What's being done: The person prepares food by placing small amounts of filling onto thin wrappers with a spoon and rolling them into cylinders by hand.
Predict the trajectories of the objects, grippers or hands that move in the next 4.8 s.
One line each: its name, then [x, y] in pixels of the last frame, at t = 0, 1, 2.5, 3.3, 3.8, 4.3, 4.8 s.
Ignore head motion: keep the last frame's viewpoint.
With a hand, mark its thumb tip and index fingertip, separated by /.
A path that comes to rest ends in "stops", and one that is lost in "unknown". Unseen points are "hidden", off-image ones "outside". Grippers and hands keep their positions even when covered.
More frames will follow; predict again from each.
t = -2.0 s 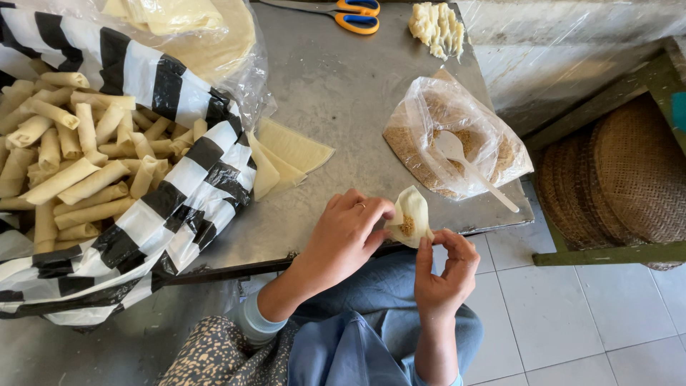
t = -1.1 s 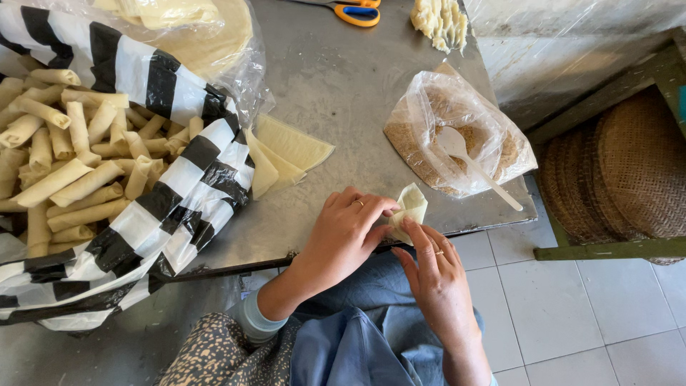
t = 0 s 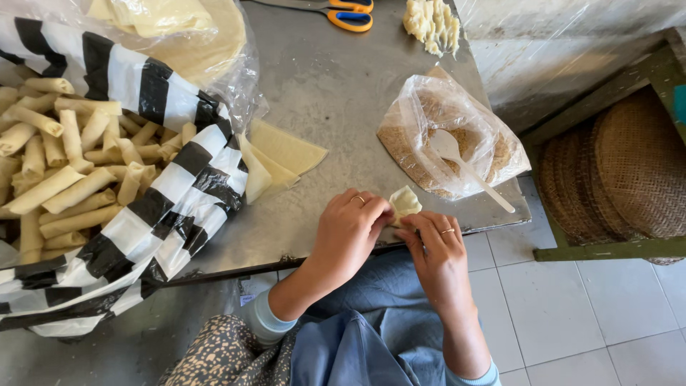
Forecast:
filled spring roll wrapper: [403, 206] [396, 217] [205, 85] [86, 82] stops
thin triangular wrapper: [288, 148] [288, 148] [288, 148] [283, 151] [291, 100] [277, 101] [265, 97]
left hand: [387, 218]/[386, 212] [388, 225]/[381, 222] [309, 236]/[305, 211] [315, 236]/[306, 206] [276, 97]/[250, 77] [264, 78]/[260, 86] [251, 81]/[250, 74]
right hand: [402, 231]/[408, 220] [408, 223]/[408, 219] [248, 93]/[242, 72] [285, 134]/[277, 114] [291, 88]/[295, 51] [308, 82]/[307, 49] [314, 86]/[318, 82]

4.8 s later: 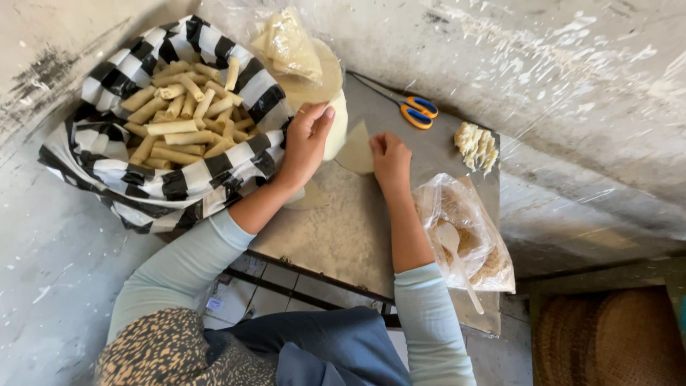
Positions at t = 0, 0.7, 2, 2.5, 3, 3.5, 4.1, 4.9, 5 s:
thin triangular wrapper: [336, 127] [347, 150] [357, 145] [356, 152] [355, 150] [345, 142] [349, 152] stops
thin triangular wrapper: [357, 151] [370, 131] stops
left hand: [332, 112]/[333, 108] [347, 130]/[348, 125] [358, 134]/[348, 121] [349, 128]/[341, 128] [349, 123]/[349, 122] [337, 111]/[335, 114] [348, 125]/[346, 126] [351, 131]/[349, 130] [351, 131]/[349, 129]
right hand: [373, 137]/[377, 136] [378, 121]/[379, 119] [368, 125]/[362, 126] [364, 126]/[356, 133] [366, 125]/[358, 131] [374, 149]/[381, 146] [374, 154]/[388, 144] [378, 151]/[393, 136] [378, 128]/[388, 120]

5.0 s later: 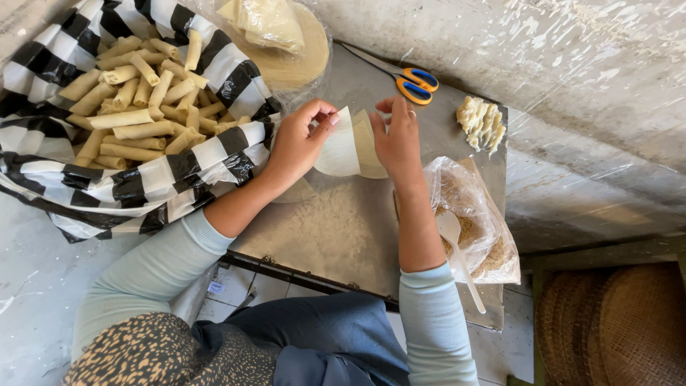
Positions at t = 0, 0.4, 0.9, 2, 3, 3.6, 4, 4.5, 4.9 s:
thin triangular wrapper: [339, 148] [361, 158] [361, 161] [374, 172] hidden hidden hidden hidden hidden
thin triangular wrapper: [297, 191] [297, 191] [298, 189] [333, 157] [319, 136] [323, 145] [341, 143] [358, 188] [359, 187]
left hand: [338, 119]/[336, 117] [348, 150]/[343, 129] [312, 162]/[302, 134] [323, 143]/[325, 114] [308, 117]/[313, 95] [318, 129]/[325, 105] [328, 141]/[325, 111] [345, 178]/[341, 156] [342, 177]/[339, 158]
right hand: [370, 113]/[381, 103] [369, 145]/[378, 142] [368, 152]/[384, 138] [343, 135]/[338, 138] [362, 161]/[376, 142] [356, 123]/[347, 124] [353, 118]/[349, 126] [361, 174]/[378, 184] [359, 173]/[379, 182]

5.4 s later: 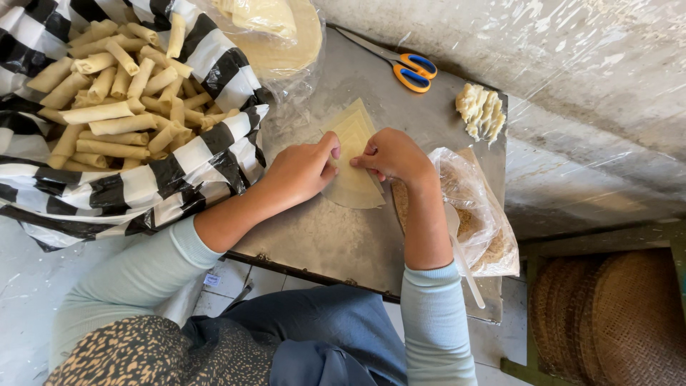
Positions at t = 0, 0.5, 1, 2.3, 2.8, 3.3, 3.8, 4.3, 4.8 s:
thin triangular wrapper: [354, 179] [361, 186] [361, 192] [348, 155] stops
left hand: [333, 169]/[332, 151] [330, 180]/[343, 173] [365, 189]/[358, 173] [350, 186]/[357, 177] [344, 190]/[353, 177] [352, 202]/[355, 188] [357, 211]/[361, 187] [355, 210]/[361, 184] [352, 209]/[360, 182]
right hand: [352, 164]/[371, 171] [356, 166]/[375, 153] [373, 162]/[376, 151] [526, 148]/[488, 111] [542, 156]/[512, 121] [400, 159]/[368, 145] [415, 179]/[374, 152] [422, 167]/[362, 154] [427, 147]/[368, 135]

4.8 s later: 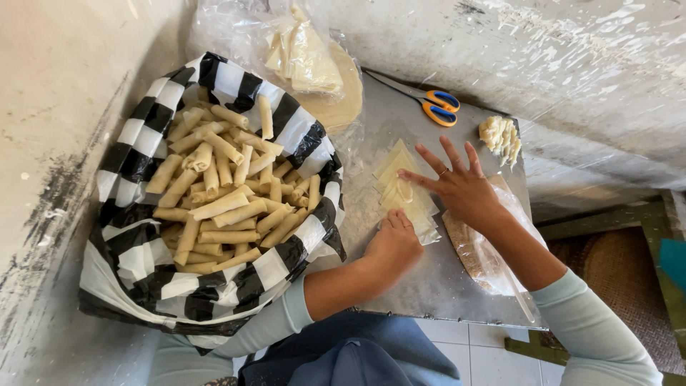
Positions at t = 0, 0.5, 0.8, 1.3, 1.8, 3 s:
right hand: [454, 183]/[403, 175] [446, 156]/[401, 151] [441, 151]/[409, 140] [469, 182]/[438, 168] [533, 176]/[526, 152] [558, 193]/[540, 171]

